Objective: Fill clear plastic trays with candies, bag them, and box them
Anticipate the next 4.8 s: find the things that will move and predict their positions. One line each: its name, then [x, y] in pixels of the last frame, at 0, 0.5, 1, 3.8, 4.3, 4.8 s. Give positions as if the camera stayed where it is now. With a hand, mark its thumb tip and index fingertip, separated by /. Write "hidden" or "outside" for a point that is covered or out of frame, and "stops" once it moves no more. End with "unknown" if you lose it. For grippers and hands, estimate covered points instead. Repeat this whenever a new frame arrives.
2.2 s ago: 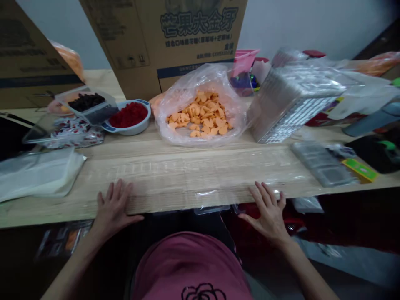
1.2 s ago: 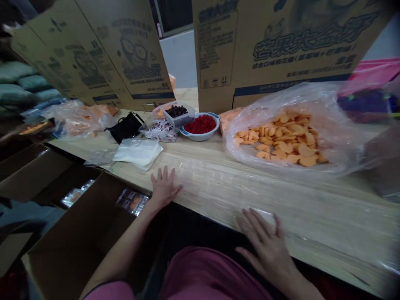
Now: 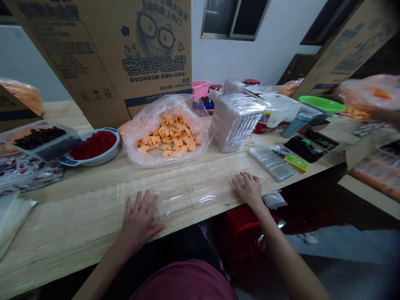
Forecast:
handful of dark candies: hidden hidden hidden [29, 127] [80, 146] [85, 185]
left hand: [162, 222]/[158, 198] [193, 216]/[190, 192] [98, 229]/[76, 217] [20, 117]/[26, 115] [78, 138]/[77, 137] [79, 181]/[74, 182]
right hand: [235, 178]/[239, 173] [229, 179]/[233, 173] [175, 207]/[172, 188] [101, 168]/[100, 159] [63, 135]/[71, 142] [62, 158]/[67, 168]

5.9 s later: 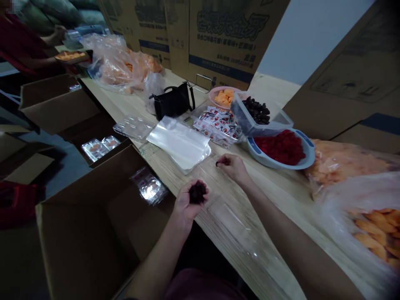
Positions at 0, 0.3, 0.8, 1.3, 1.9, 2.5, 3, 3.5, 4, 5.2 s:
handful of dark candies: [198, 193] [197, 192] [207, 199] [221, 204] [216, 198] [229, 212] [231, 212] [239, 218] [245, 225] [268, 254]
dark oval candy: hidden hidden hidden [228, 186] [220, 170] stops
left hand: [197, 182]/[200, 183] [196, 183]/[200, 182] [206, 189]/[209, 187] [222, 191]/[225, 191] [216, 187]/[220, 186] [232, 200]/[232, 198] [233, 199]/[235, 199] [245, 204]/[246, 208] [245, 209]/[255, 213] [266, 234]/[283, 244]
right hand: [218, 164]/[218, 163] [220, 162]/[216, 163] [217, 171]/[213, 170] [228, 184]/[228, 183] [223, 176]/[221, 178] [249, 186]/[249, 187] [247, 185]/[242, 185] [251, 206]/[246, 202] [257, 196]/[255, 198] [289, 221]/[285, 223]

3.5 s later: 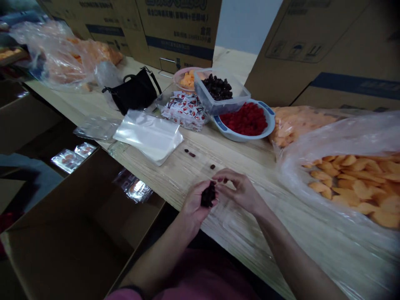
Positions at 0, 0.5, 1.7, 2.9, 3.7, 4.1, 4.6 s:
handful of dark candies: [208, 195] [215, 199] [235, 219] [260, 231] [273, 244] [276, 242] [293, 249]
dark oval candy: hidden hidden hidden [273, 199] [262, 196] stops
left hand: [212, 181]/[214, 184] [215, 185]/[222, 187] [234, 203]/[246, 207] [258, 211]/[267, 219] [267, 225]/[285, 233] [272, 223]/[289, 233] [284, 225]/[312, 241]
right hand: [217, 181]/[213, 179] [227, 171]/[225, 173] [254, 186]/[252, 189] [276, 201]/[270, 199] [305, 248]/[300, 251] [308, 219]/[302, 218] [318, 242]/[309, 236]

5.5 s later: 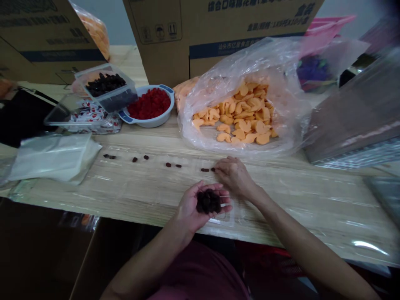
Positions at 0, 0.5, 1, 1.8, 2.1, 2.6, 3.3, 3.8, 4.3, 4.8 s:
handful of dark candies: [208, 202] [230, 217] [233, 210] [253, 220] [253, 213] [257, 213] [277, 215] [287, 214] [291, 215] [300, 218]
left hand: [203, 182]/[221, 186] [226, 193]/[239, 203] [231, 192]/[246, 198] [245, 194]/[264, 205] [247, 192]/[268, 203] [249, 189]/[272, 199] [270, 191]/[297, 204] [278, 189]/[305, 200] [283, 190]/[309, 200] [292, 195]/[318, 203]
right hand: [218, 169]/[216, 174] [239, 211]/[235, 211] [250, 174]/[249, 176] [262, 209]/[255, 209] [268, 179]/[262, 178] [272, 200]/[264, 198] [298, 178]/[295, 181] [310, 206]/[302, 205] [309, 181]/[304, 183] [338, 230]/[329, 226]

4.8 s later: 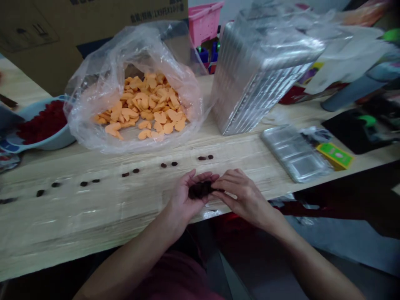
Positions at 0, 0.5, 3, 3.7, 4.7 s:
handful of dark candies: [200, 190] [208, 186] hidden hidden hidden
left hand: [196, 172]/[208, 172] [205, 169]/[218, 170] [80, 122]/[75, 111] [40, 112]/[34, 110] unknown
right hand: [215, 191]/[212, 190] [242, 147]/[240, 150] unknown

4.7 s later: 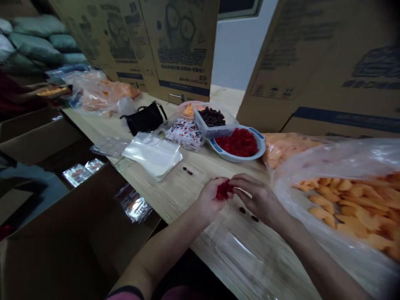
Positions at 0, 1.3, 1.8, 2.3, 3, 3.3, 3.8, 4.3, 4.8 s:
handful of red candies: hidden [181, 191] [183, 190] [201, 198] [195, 198] [192, 196] [198, 198] [198, 198] [194, 200]
red oval candy: hidden [189, 182] [195, 167] stops
red oval candy: hidden hidden hidden hidden [199, 170] [198, 177] [193, 176] stops
right hand: [235, 186]/[226, 186] [188, 184]/[189, 184] [195, 168]/[194, 170] [193, 189]/[195, 192] [200, 171]/[199, 173] [200, 176]/[197, 178] [195, 193]/[197, 194] [199, 189]/[200, 189] [204, 173]/[202, 175]

